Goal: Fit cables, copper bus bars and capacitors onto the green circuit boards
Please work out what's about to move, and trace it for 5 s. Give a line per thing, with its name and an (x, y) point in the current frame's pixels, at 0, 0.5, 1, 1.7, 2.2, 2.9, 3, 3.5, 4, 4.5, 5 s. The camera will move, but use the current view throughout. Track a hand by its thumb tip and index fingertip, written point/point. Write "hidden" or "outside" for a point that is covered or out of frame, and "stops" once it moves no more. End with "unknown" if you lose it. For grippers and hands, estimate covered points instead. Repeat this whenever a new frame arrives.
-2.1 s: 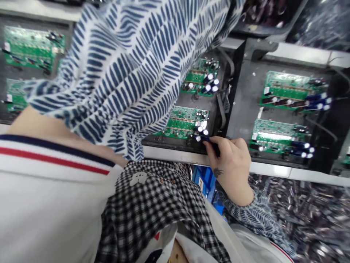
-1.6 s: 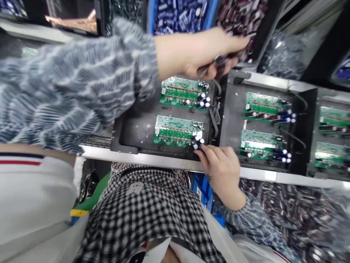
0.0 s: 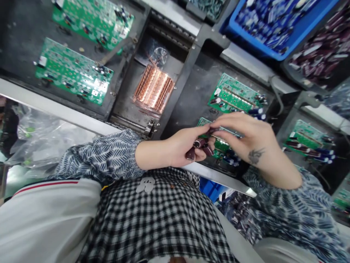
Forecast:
handful of maroon capacitors: (199, 148) (199, 152) (204, 156) (192, 184) (195, 173) (188, 176) (189, 177) (188, 168) (185, 167) (183, 167) hidden
maroon capacitor: (213, 130) (231, 105) (230, 111) stops
left hand: (209, 125)/(212, 133) (216, 141)/(227, 142) (228, 144)/(222, 154) (218, 171)/(212, 184) (197, 164)/(205, 174) (194, 172)/(202, 174) (194, 168)/(201, 177) (192, 156)/(194, 172) (188, 157)/(190, 168) (185, 158)/(186, 169) (161, 171)/(168, 157)
right hand: (218, 130)/(211, 125) (231, 106)/(228, 104) (224, 123)/(230, 106) (220, 155)/(216, 151) (218, 155)/(215, 152) (209, 149)/(206, 146) (208, 150)/(206, 147) (205, 152)/(204, 145) (205, 152)/(205, 148) (203, 151)/(204, 148) (194, 160)/(193, 156)

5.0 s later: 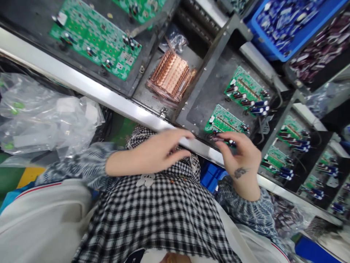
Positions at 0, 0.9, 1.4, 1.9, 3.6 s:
black tray with two green circuit boards: (231, 101) (233, 100) (239, 102) stops
black tray with two green circuit boards: (87, 20) (146, 35) (134, 24) (135, 17) (135, 17)
left hand: (190, 147)/(193, 136) (169, 121)/(172, 105) (172, 127)/(176, 114) (135, 48)/(139, 83) outside
right hand: (215, 141)/(215, 137) (201, 133)/(207, 117) unknown

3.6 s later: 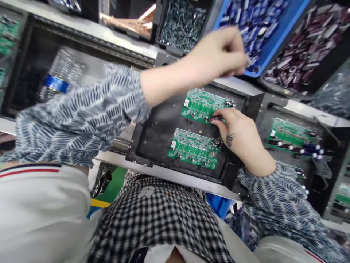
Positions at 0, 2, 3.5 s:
left hand: (246, 56)/(243, 53) (227, 102)/(224, 102) (237, 94)/(239, 94)
right hand: (213, 120)/(210, 117) (230, 105)/(238, 109) (223, 149)/(225, 154)

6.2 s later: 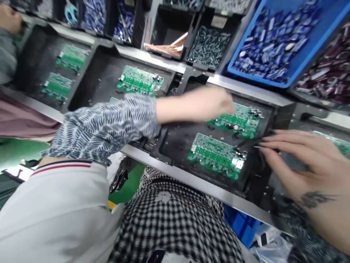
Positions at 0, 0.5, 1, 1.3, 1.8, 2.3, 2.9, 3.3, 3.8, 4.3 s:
bunch of copper bus bars: hidden hidden hidden (272, 122) (275, 122) (265, 78) (224, 67) (251, 88) (244, 82) (253, 95)
copper bus bar: hidden hidden hidden hidden hidden (287, 105) (229, 110) (231, 112) (229, 112) hidden
right hand: (261, 148)/(259, 147) (250, 157)/(248, 158) (250, 156)/(247, 158) (245, 160)/(246, 154) (255, 150)/(259, 141) (290, 96)/(273, 91) (225, 110)/(218, 114) (237, 118)/(233, 117) (237, 123)/(232, 123) (254, 108)/(253, 97)

